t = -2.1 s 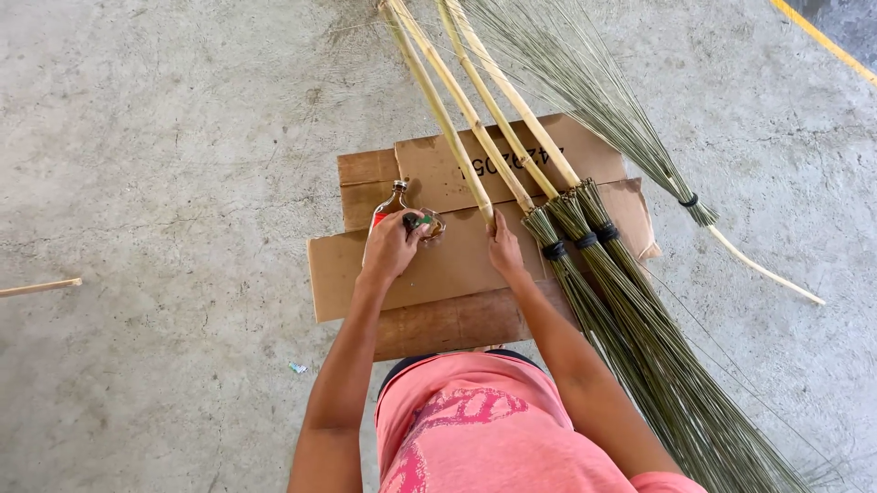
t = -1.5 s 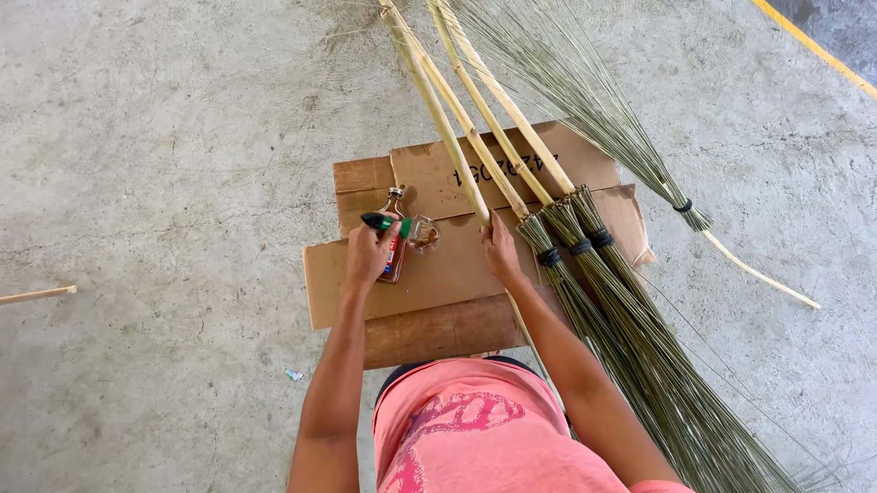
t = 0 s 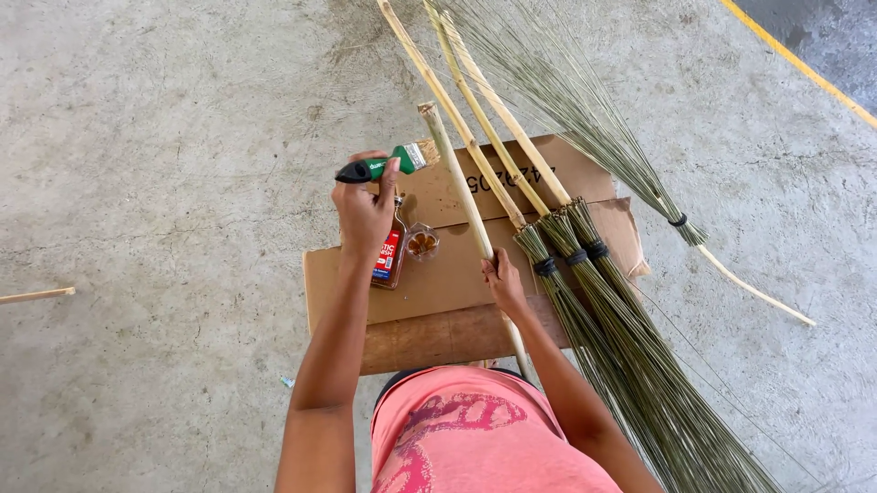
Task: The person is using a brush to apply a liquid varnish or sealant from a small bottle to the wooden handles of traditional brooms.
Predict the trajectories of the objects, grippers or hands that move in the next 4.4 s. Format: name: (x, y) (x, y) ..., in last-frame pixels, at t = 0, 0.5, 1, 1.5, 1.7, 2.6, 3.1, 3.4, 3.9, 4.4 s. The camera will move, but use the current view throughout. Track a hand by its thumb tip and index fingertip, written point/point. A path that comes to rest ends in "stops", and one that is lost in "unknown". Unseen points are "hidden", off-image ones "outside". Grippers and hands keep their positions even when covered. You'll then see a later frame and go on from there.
green and black paintbrush: (391, 163) (369, 62) (372, 36) (359, 61) (370, 67) (410, 127) (394, 127) (409, 144) (404, 131) (379, 108)
left hand: (395, 162)/(387, 159) (371, 41)/(373, 64) (377, 7)/(374, 30) (359, 32)/(360, 54) (369, 43)/(370, 64) (427, 126)/(414, 130) (410, 126)/(396, 126) (424, 144)/(414, 145) (417, 129)/(407, 129) (391, 97)/(380, 103)

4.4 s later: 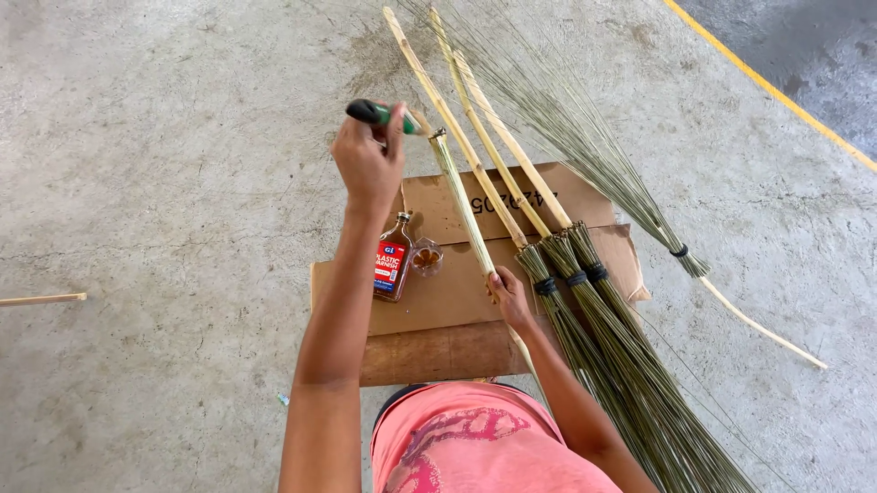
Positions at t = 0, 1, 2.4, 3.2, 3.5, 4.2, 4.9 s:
green and black paintbrush: (392, 119) (425, 155) (425, 143) (427, 146) (406, 166) (410, 152) (415, 165)
left hand: (403, 110)/(393, 115) (441, 155)/(428, 151) (444, 144)/(428, 142) (442, 149)/(428, 146) (419, 159)/(411, 163) (423, 151)/(409, 149) (430, 160)/(416, 158)
right hand: (491, 271)/(484, 277) (493, 265)/(489, 271) (501, 258)/(486, 269) (488, 260)/(487, 264) (490, 256)/(484, 265) (502, 249)/(487, 265) (503, 246)/(487, 262)

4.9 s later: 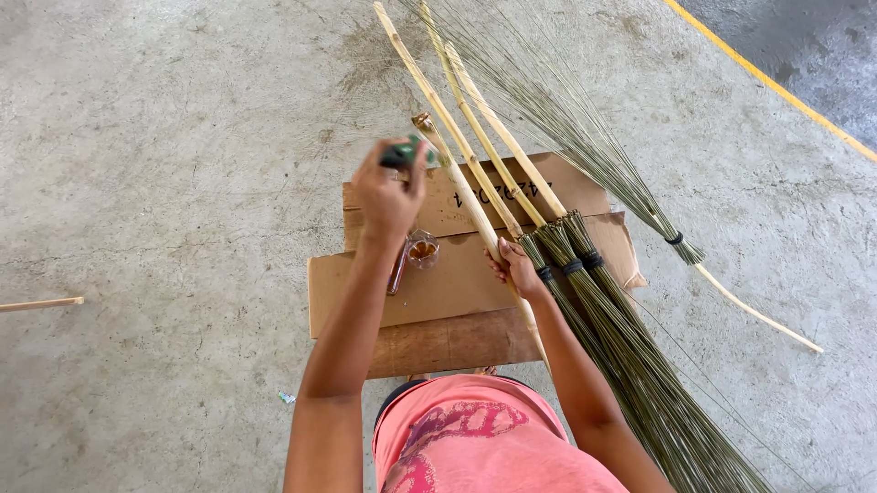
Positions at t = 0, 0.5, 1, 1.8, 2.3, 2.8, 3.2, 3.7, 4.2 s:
green and black paintbrush: (411, 155) (434, 161) (439, 160) (422, 161) (434, 158) (432, 160) (424, 146) (424, 143) (407, 183)
left hand: (425, 149)/(412, 148) (451, 160)/(439, 161) (457, 159)/(442, 165) (439, 154)/(426, 155) (452, 154)/(439, 157) (454, 155)/(439, 163) (442, 143)/(428, 150) (442, 138)/(428, 138) (420, 171)/(416, 185)
right hand: (502, 237)/(487, 254) (500, 237)/(486, 254) (493, 242)/(480, 249) (485, 244)/(477, 236) (487, 238)/(475, 240) (479, 246)/(477, 245) (475, 250)/(488, 243) (479, 246)/(487, 246) (482, 246)/(493, 240)

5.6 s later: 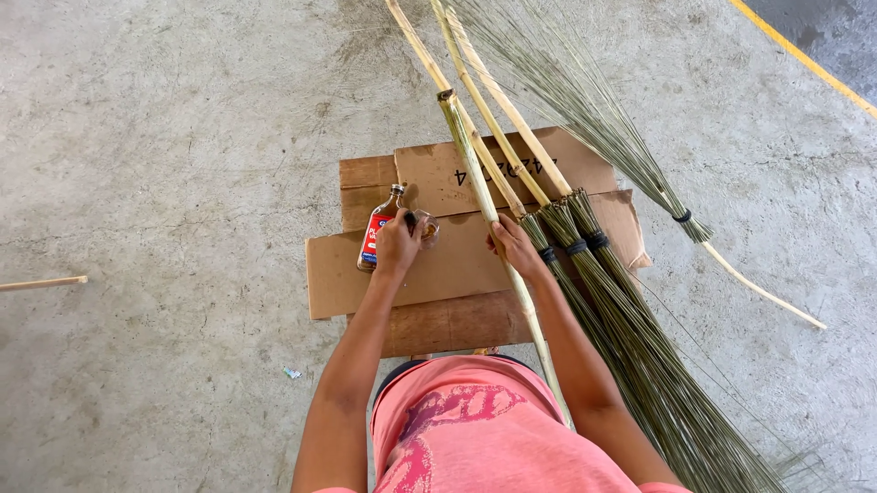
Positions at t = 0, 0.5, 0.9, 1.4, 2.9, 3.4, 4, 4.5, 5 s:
green and black paintbrush: (415, 223) (395, 221) (419, 181) (459, 175) (452, 151) (443, 151) (445, 170) (445, 172) (458, 170)
left hand: (425, 219)/(410, 222) (400, 215)/(390, 218) (423, 181)/(418, 177) (474, 175)/(457, 167) (475, 159)/(456, 156) (460, 155)/(445, 153) (462, 166)/(449, 166) (458, 168)/(447, 168) (473, 168)/(456, 164)
right hand: (494, 221)/(485, 226) (494, 224)/(488, 230) (490, 221)/(484, 223) (492, 221)/(487, 221) (489, 224)/(491, 217) (503, 214)/(490, 219) (489, 223)/(497, 213) (500, 215)/(502, 206) (511, 201)/(496, 210)

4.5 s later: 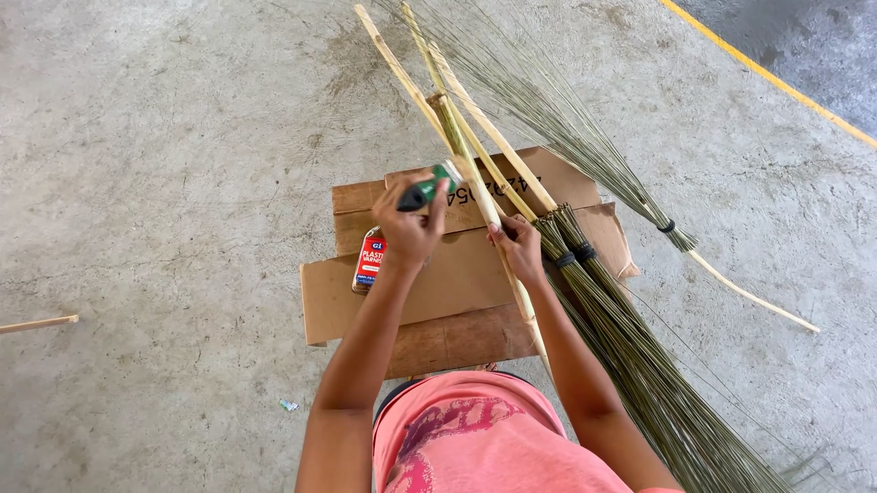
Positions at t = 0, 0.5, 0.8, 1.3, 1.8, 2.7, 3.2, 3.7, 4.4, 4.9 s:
green and black paintbrush: (430, 186) (443, 184) (419, 157) (415, 174) (414, 186) (401, 134) (404, 146) (421, 164) (446, 195) (433, 187)
broom with thick pale greenish handle: (499, 238) (499, 234) (499, 236) (498, 233) (494, 233) (493, 236) (494, 231) (490, 226) (495, 218) (496, 221)
left hand: (442, 182)/(433, 182) (457, 181)/(441, 178) (439, 158)/(424, 160) (432, 173)/(418, 171) (427, 180)/(412, 179) (421, 137)/(405, 138) (426, 150)/(412, 150) (440, 169)/(426, 170) (460, 195)/(448, 191) (446, 184)/(435, 184)
right hand: (489, 226)/(491, 218) (499, 212)/(486, 222) (498, 214)/(485, 225) (498, 210)/(489, 212) (481, 222)/(484, 209) (491, 214)/(477, 222) (489, 213)/(481, 207) (482, 216)/(477, 213) (495, 205)/(481, 212) (501, 204)/(482, 216)

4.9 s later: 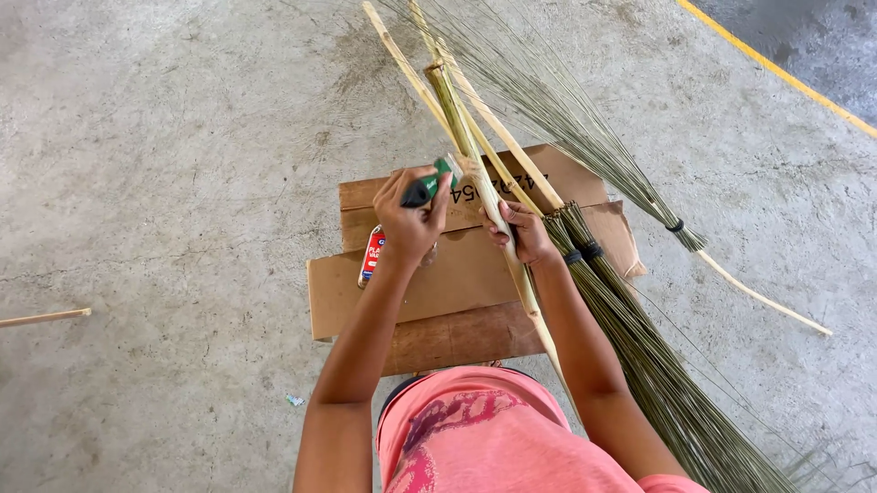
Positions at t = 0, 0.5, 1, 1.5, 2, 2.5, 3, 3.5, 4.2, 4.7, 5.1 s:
green and black paintbrush: (433, 182) (440, 171) (420, 186) (462, 196) (411, 215) (423, 234) (409, 234) (377, 193) (454, 185) (438, 158) (443, 165)
left hand: (447, 179)/(435, 179) (458, 171)/(443, 167) (427, 194)/(426, 187) (484, 189)/(472, 185) (414, 197)/(410, 210) (430, 226)/(421, 232) (413, 220)/(408, 229) (359, 188)/(370, 187) (472, 185)/(456, 183) (457, 157)/(446, 158) (459, 160)/(447, 159)
right hand: (503, 199)/(483, 212) (502, 199)/(482, 213) (501, 191)/(489, 197) (509, 206)/(496, 197) (522, 243)/(513, 250) (520, 242)/(510, 247) (515, 240)/(503, 236) (509, 236)/(501, 238) (510, 229)/(503, 233) (517, 227)/(510, 236) (510, 232)/(507, 226)

